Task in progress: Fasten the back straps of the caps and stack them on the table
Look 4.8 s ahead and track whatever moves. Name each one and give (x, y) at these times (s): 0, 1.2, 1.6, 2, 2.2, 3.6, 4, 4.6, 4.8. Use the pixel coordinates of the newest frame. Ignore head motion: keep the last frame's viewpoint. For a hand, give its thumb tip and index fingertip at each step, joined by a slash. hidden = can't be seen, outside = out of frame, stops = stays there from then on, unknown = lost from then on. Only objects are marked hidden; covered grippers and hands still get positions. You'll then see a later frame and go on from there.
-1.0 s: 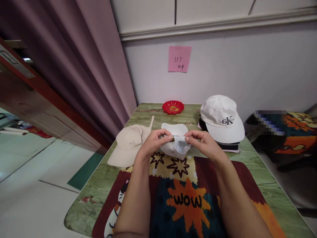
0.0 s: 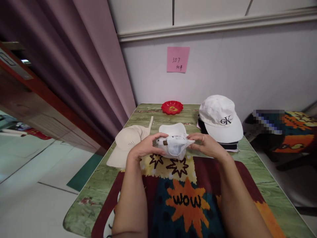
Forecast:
white cap with blue polo logo: (174, 141) (188, 143) (184, 149) (189, 140) (184, 135) hidden (221, 116) stops
beige baseball cap: (127, 143) (127, 143) (127, 143) (127, 143) (127, 143) (127, 143) (127, 143) (126, 140) (128, 134)
left hand: (165, 152)/(169, 138) (158, 125)/(166, 121) (161, 129)/(175, 129) (167, 124)/(172, 127) (162, 124)/(164, 122) (146, 121)/(146, 121) (122, 130)/(112, 129) (136, 140)/(121, 135) (140, 130)/(125, 125)
right hand: (189, 146)/(185, 144) (214, 121)/(203, 116) (203, 126)/(195, 124) (213, 123)/(209, 119) (209, 119)/(199, 120) unknown

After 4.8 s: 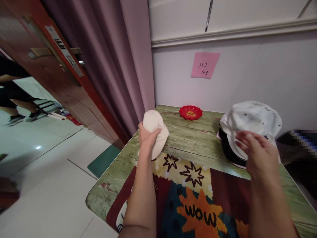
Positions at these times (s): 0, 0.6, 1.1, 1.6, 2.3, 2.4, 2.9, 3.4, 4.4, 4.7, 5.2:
beige baseball cap: (155, 131) (218, 129) (207, 144) (208, 141) (200, 152) (202, 152) (205, 151) (208, 150) (200, 144) stops
left hand: (160, 129)/(146, 123) (193, 130)/(185, 117) (187, 137)/(188, 143) (187, 132)/(183, 126) (194, 139)/(191, 141) (195, 139)/(192, 141) (198, 138)/(196, 140) (202, 139)/(203, 137) (192, 133)/(191, 135) (200, 134)/(196, 136) (198, 133)/(195, 134)
right hand: (244, 134)/(242, 134) (228, 139)/(230, 134) (226, 138)/(221, 132) (223, 139)/(228, 135) (212, 148)/(211, 152) (212, 143)/(210, 145) (211, 138)/(212, 146) (211, 136)/(210, 144) (212, 138)/(208, 140) (205, 138)/(204, 143) (206, 137)/(205, 142)

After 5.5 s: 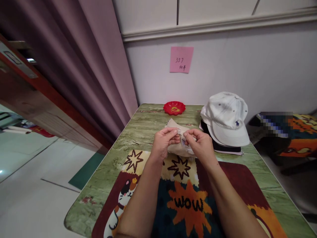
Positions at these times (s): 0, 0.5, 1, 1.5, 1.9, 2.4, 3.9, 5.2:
left hand: (179, 130)/(178, 131) (180, 132)/(179, 132) (183, 135)/(181, 134) (181, 136)/(180, 134) (180, 136)/(178, 134) (182, 137)/(179, 136) (173, 132)/(173, 134) (181, 137)/(181, 132)

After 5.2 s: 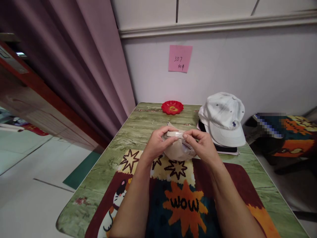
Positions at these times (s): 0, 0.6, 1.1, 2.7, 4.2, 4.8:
beige baseball cap: (178, 145) (179, 145) (178, 144) (179, 134) (227, 122) (227, 122)
left hand: (178, 138)/(178, 132) (180, 138)/(181, 132) (178, 137)/(178, 132) (151, 132)/(161, 128) (171, 162)/(170, 162) (179, 124)/(177, 128)
right hand: (184, 135)/(183, 140) (185, 135)/(186, 142) (184, 135)/(184, 140) (206, 143)/(202, 133) (235, 151)/(232, 155) (191, 118)/(189, 130)

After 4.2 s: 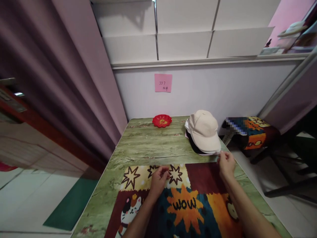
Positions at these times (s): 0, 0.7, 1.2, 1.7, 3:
left hand: (169, 171)/(169, 171) (172, 140)/(171, 142) (167, 121)/(173, 133) (172, 121)/(179, 136) (167, 142)/(165, 116)
right hand: (215, 152)/(214, 156) (180, 134)/(180, 142) (182, 121)/(180, 135) unknown

